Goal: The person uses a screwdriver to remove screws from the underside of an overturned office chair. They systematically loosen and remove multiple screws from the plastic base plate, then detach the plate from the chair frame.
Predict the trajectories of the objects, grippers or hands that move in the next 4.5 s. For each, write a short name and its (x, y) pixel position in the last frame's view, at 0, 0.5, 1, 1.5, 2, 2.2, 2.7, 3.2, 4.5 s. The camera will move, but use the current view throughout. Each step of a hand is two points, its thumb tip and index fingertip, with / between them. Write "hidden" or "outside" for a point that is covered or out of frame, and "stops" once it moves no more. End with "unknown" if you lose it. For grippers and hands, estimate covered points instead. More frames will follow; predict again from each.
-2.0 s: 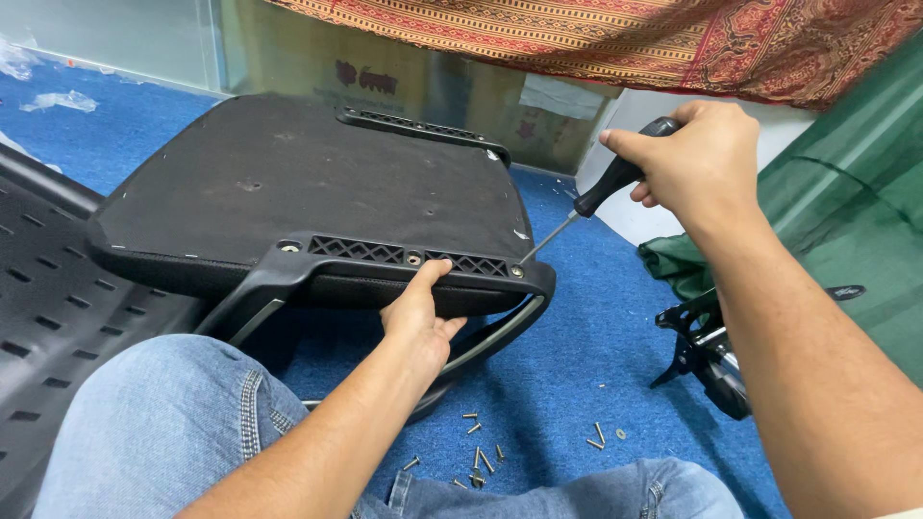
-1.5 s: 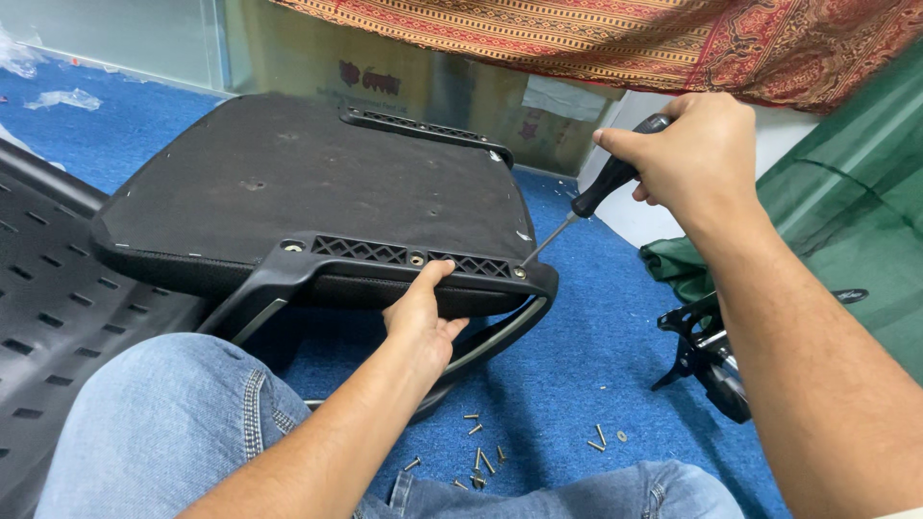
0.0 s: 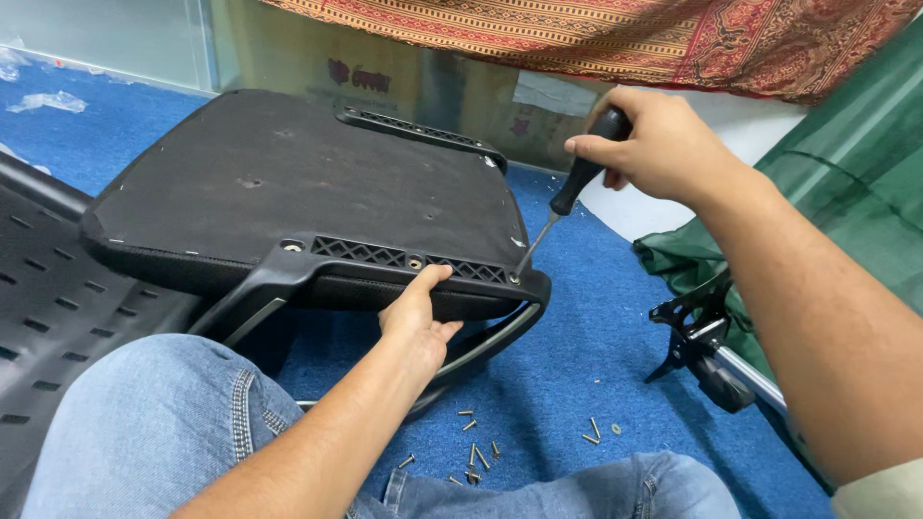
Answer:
right hand: (571, 149)/(593, 143) (573, 138)/(613, 145) (571, 168)/(565, 148) (562, 141)/(578, 143) (568, 153)/(573, 107) (564, 150)/(577, 152) (586, 176)/(574, 148) (601, 169)/(589, 144) (575, 186)/(570, 171)

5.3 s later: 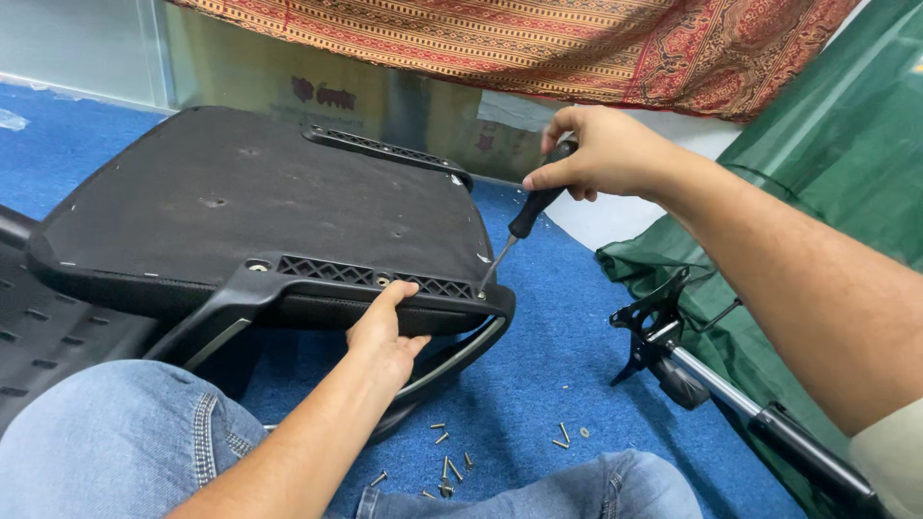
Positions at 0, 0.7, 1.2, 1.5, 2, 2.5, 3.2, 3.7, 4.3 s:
black-handled screwdriver: (526, 218) (564, 230) (575, 309) (554, 363) (616, 328) (540, 351) (535, 345) (388, 455) (388, 455)
right hand: (528, 186)/(547, 165) (573, 188)/(593, 203) (602, 293)/(620, 314) (580, 377)/(585, 389) (609, 245)/(621, 223) (477, 289)/(495, 290) (490, 277)/(496, 288) (485, 296)/(497, 288) (488, 297)/(493, 287)

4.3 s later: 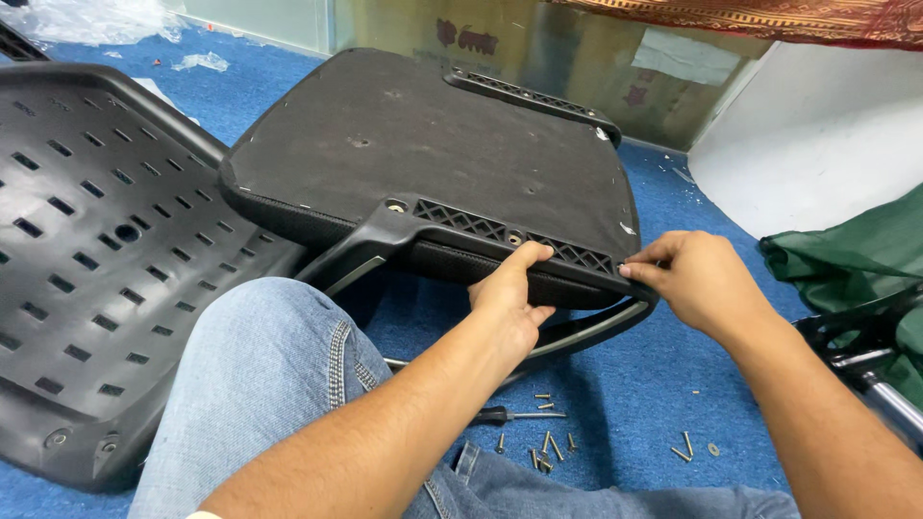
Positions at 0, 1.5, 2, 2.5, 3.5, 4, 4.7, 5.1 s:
small metal screw: (622, 268) (621, 267) (623, 268) (625, 273) (619, 270) (639, 284) hidden hidden
right hand: (628, 274)/(634, 264) (627, 269)/(639, 265) (628, 272)/(627, 260) (630, 279)/(621, 263) (620, 275)/(625, 266) (652, 274)/(636, 277) (585, 376)/(591, 370) (673, 312)/(684, 307)

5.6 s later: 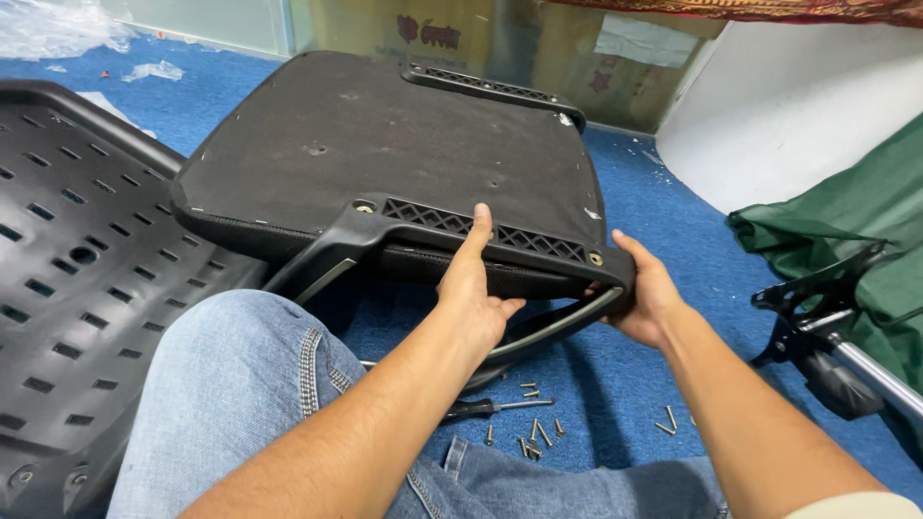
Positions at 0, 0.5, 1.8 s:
black plastic armrest with lattice mounting plate: (466, 231) (469, 242) (462, 263)
black padded chair seat: (389, 153) (399, 155) (419, 174)
left hand: (484, 206)/(492, 251) (498, 234)/(505, 245) (484, 261)/(486, 275)
right hand: (617, 232)/(587, 258) (608, 218)/(557, 265) (570, 279)/(543, 299)

